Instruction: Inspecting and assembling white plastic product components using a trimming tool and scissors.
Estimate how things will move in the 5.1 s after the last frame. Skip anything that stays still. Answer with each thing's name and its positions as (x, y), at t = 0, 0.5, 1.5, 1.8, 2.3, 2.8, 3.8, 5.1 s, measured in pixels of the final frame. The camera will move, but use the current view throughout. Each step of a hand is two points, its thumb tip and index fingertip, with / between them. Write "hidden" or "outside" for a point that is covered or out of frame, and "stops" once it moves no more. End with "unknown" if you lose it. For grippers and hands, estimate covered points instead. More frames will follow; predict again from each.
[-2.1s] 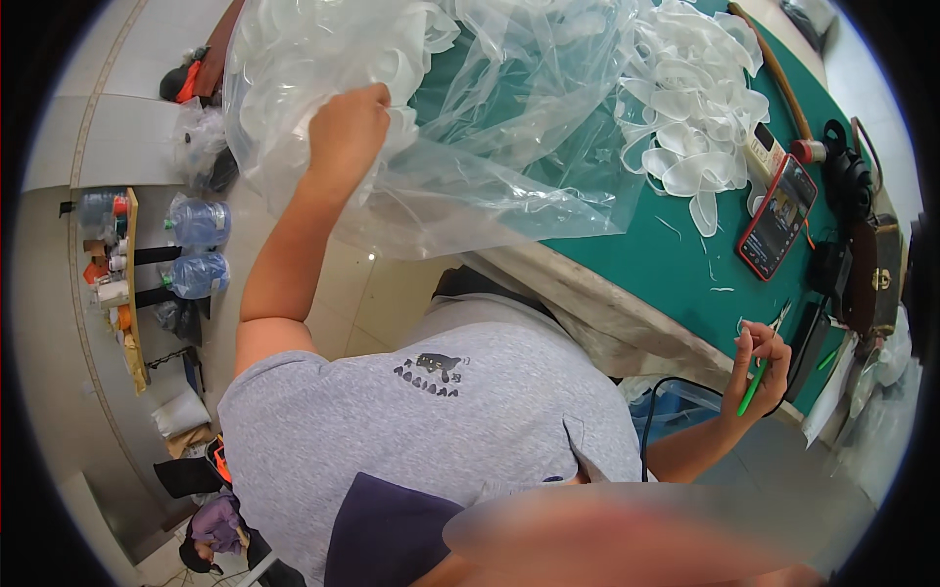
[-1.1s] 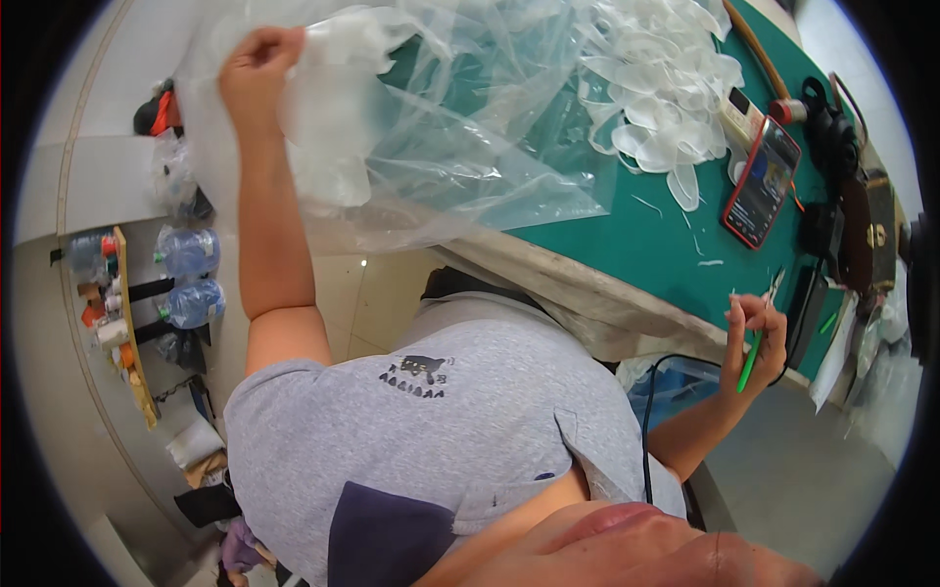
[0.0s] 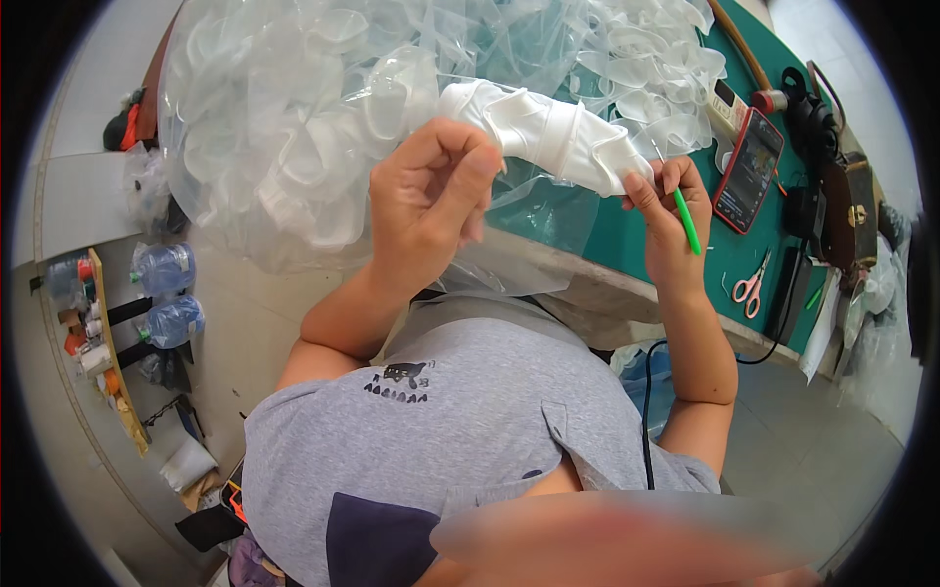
green-handled trimming tool: (686, 220) (676, 231) (660, 243) (673, 244) (687, 241) (844, 328) (731, 238) (692, 235)
white molded silicone sheet: (543, 132) (498, 128) (558, 159) (556, 162) (548, 153) (695, 173) (617, 192) (627, 202)
white silicone goggle frame: hidden hidden hidden hidden hidden hidden (575, 141) (577, 188)
left hand: (489, 147)/(495, 169) (654, 131)/(637, 108) (586, 231)/(565, 222) (604, 222)/(571, 210) (586, 237)/(596, 206) (512, 202)/(526, 162) (558, 183)/(570, 153) (570, 173)/(574, 155)
right hand: (632, 176)/(665, 187) (625, 191)/(651, 202) (613, 199)/(645, 217) (622, 204)/(653, 220) (639, 197)/(665, 216) (842, 249)/(844, 247) (680, 200)/(656, 183) (636, 183)/(634, 161)

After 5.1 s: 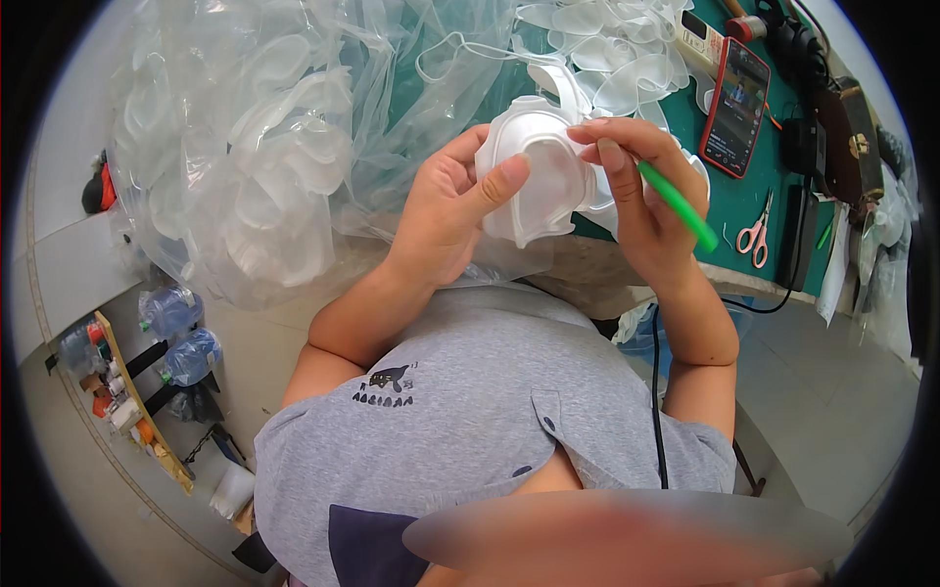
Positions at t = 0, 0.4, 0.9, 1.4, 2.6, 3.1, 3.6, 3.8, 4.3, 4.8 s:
green-handled trimming tool: (674, 203) (604, 215) (607, 206) (617, 209) (686, 187) (672, 108) (715, 172) (736, 132) (614, 229) (767, 177)
white molded silicone sheet: (595, 173) (572, 143) (575, 137) (585, 169) (598, 185) (619, 191) (612, 188) stops
white silicone goggle frame: (535, 169) (538, 182) (539, 171) (544, 174) (535, 168) (551, 211) (579, 173) (626, 119) (562, 187) (666, 79)
left hand: (521, 157)/(529, 130) (526, 148)/(541, 137) (521, 133)/(543, 118) (527, 143)/(549, 120) (546, 161)/(542, 105) (511, 200)/(570, 159) (485, 110)/(527, 105) (458, 127)/(483, 122) (533, 186)/(531, 168) (469, 176)/(471, 158)
right hand: (601, 152)/(594, 127) (588, 154)/(580, 129) (578, 143)/(578, 113) (596, 148)/(588, 109) (618, 145)/(591, 137) (600, 90)/(581, 107) (623, 121)/(673, 139) (671, 77)/(698, 108) (593, 189)/(602, 183) (719, 91)/(730, 99)

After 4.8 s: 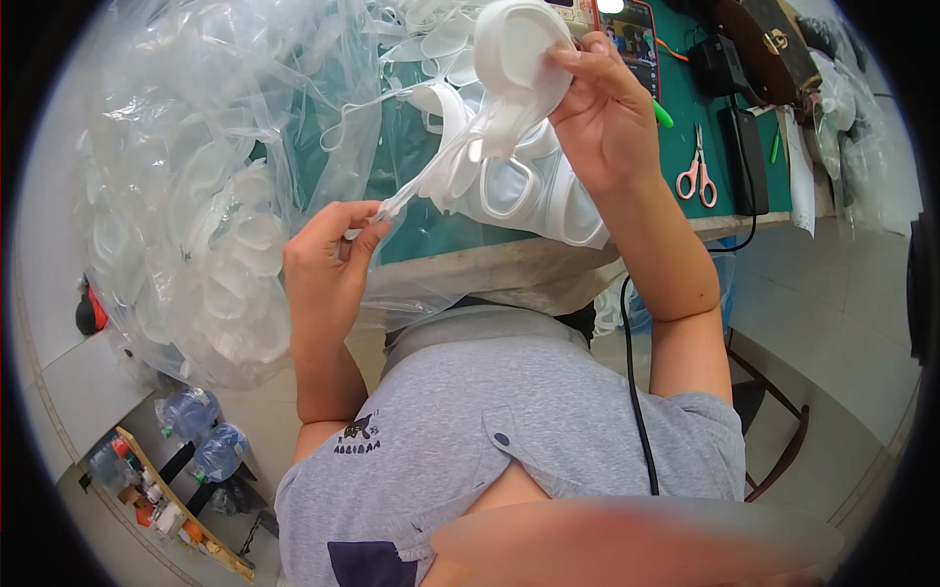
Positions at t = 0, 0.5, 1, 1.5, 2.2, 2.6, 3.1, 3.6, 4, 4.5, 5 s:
green-handled trimming tool: (660, 113) (618, 102) (551, 182) (555, 230) (583, 165) (562, 200) (758, 53) (583, 74) outside (507, 140) (521, 197)
white silicone goggle frame: (520, 66) (481, 104) (453, 144) (450, 150) (445, 160) (443, 160) (448, 235) (473, 213) (421, 212) (432, 210) (468, 242)
left hand: (383, 223)/(379, 207) (455, 190)/(449, 126) (452, 165)/(450, 155) (421, 168)/(419, 144) (434, 183)/(438, 154) (433, 189)/(433, 158) (428, 283)/(421, 255) (454, 186)/(475, 193) (383, 183)/(401, 184) (378, 204)/(398, 188) (423, 219)/(474, 209)
right hand: (575, 52)/(592, 53) (524, 62)/(539, 63) (487, 159)/(532, 143) (503, 197)/(539, 188) (492, 180)/(474, 166) (487, 189)/(484, 177) (692, 13)/outside (542, 92)/(501, 99) outside (455, 138)/(442, 120) (455, 199)/(441, 186)

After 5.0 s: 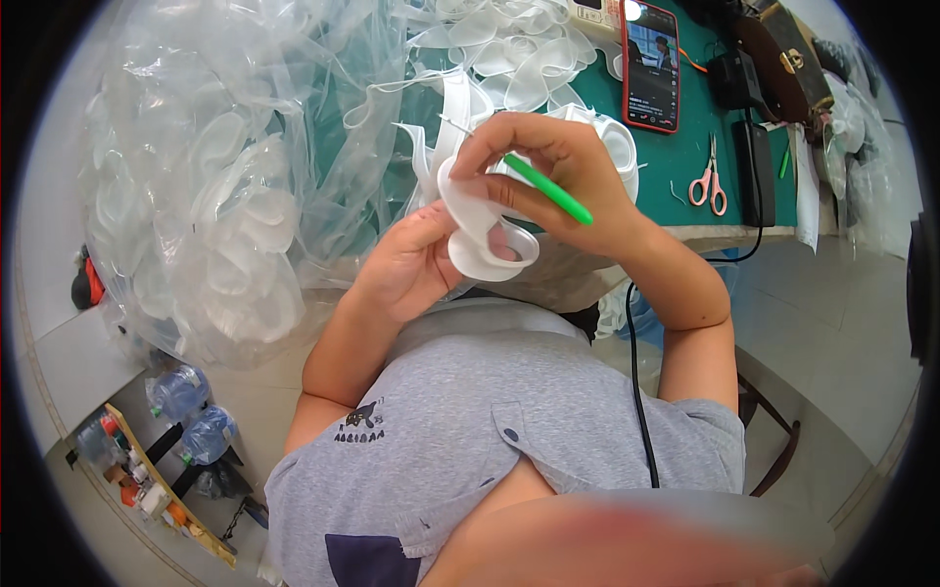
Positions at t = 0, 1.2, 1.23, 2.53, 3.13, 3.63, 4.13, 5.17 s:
green-handled trimming tool: (545, 186) (797, 329) (806, 338) (616, 96) (594, 14) (566, 135) (577, 120) (573, 203)
white molded silicone sheet: (551, 139) (551, 139) (551, 139) (557, 182) (553, 180) (531, 176) (537, 169) (526, 139)
white silicone goggle frame: (488, 229) (767, 239) (788, 249) hidden hidden hidden hidden hidden
white silicone goggle frame: hidden (461, 141) (461, 141) (496, 178) (482, 165) (432, 135) (466, 138) (469, 154)
left hand: (443, 203)/(494, 197) (459, 124)/(434, 100) (464, 124)/(437, 97) (498, 197)/(495, 149) (476, 173)/(467, 122) (386, 136)/(405, 100) (453, 150)/(461, 114) (442, 164)/(456, 123)
right hand: (480, 184)/(468, 170) (766, 292)/(770, 286) (789, 292)/(791, 295) (528, 100)/(533, 93) outside (509, 130)/(501, 125) (513, 106)/(511, 106) (534, 182)/(546, 154)

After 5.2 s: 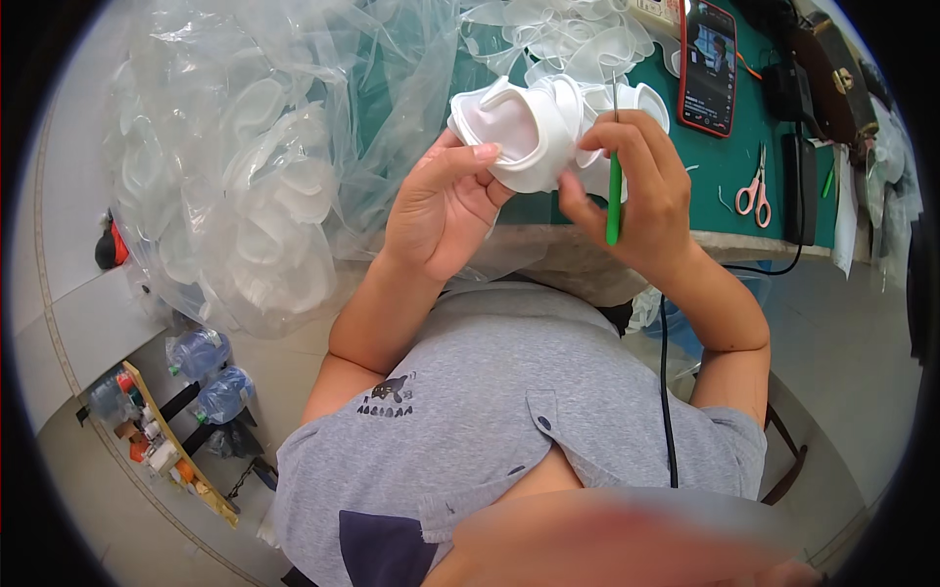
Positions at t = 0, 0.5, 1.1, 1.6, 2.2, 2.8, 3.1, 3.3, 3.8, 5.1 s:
green-handled trimming tool: (614, 195) (646, 141) (699, 172) (692, 174) (666, 214) (649, 184) (716, 130) (684, 137) (572, 220) (648, 111)
white molded silicone sheet: (570, 125) (572, 98) (582, 116) (580, 117) (561, 102) stops
white silicone goggle frame: (511, 135) (518, 175) (511, 143) (538, 139) (523, 109) (509, 125) (552, 157) (547, 167) (512, 176) (522, 165)
left hand: (484, 144)/(500, 103) (489, 189)/(506, 123) (495, 181)/(511, 120) (523, 160)/(536, 124) (518, 143)/(520, 107) (504, 160)/(493, 120) (485, 175)/(542, 140) (501, 146)/(545, 137) (485, 140)/(507, 133) (467, 127)/(514, 133)
right hand: (576, 170)/(591, 143) (611, 102)/(617, 93) (640, 135)/(604, 84) (611, 123)/(616, 61) (562, 172)/(575, 148) (573, 143)/(573, 126) (617, 116)/(607, 99) (590, 143)/(583, 127) (559, 190)/(539, 157) (577, 92)/(570, 47)

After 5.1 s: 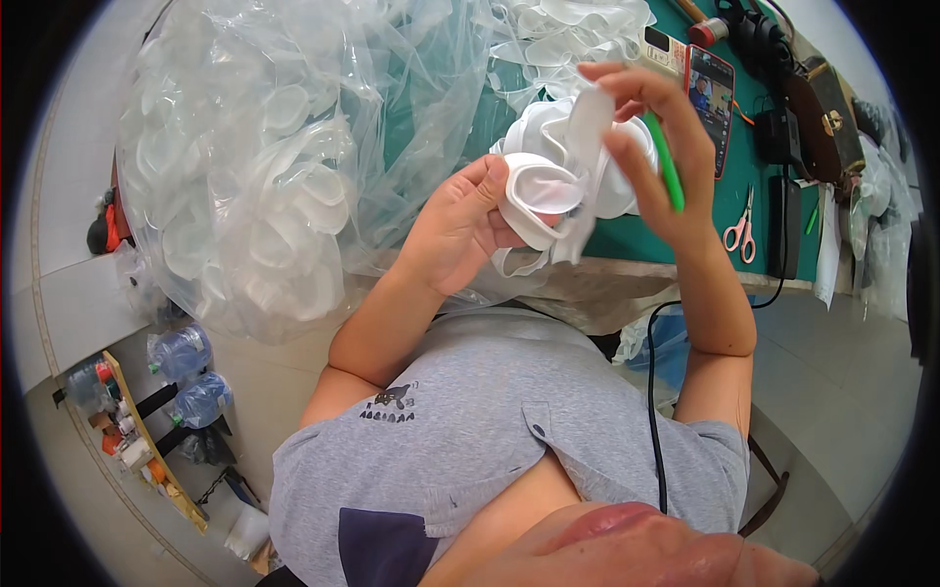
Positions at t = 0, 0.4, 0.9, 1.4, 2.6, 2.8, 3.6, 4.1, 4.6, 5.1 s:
green-handled trimming tool: (662, 160) (611, 261) (650, 170) (671, 59) (791, 304) (752, 131) (794, 214) (771, 224) (755, 219) (695, 236)
white molded silicone sheet: (573, 144) (573, 144) (573, 144) (573, 144) (571, 161) (576, 161) (577, 167) (577, 164) (580, 163) (591, 168)
white silicone goggle frame: (538, 198) (531, 203) (528, 202) (509, 182) hidden hidden hidden hidden hidden hidden
left hand: (497, 158)/(536, 168) (490, 154)/(523, 162) (488, 159)/(512, 167) (426, 157)/(491, 131) (520, 181)/(486, 139) (524, 184)/(489, 142) (522, 190)/(492, 147) (520, 188)/(491, 145) (523, 188)/(492, 146) (540, 206)/(514, 170)
right hand: (604, 138)/(602, 97) (570, 224)/(544, 193) (610, 116)/(606, 111) (628, 30)/(619, 19) (782, 244)/(781, 242) (735, 102)/(748, 95) (791, 167)/(797, 170) (762, 182)/(776, 180) (741, 177)/(758, 168) (675, 195)/(677, 171)

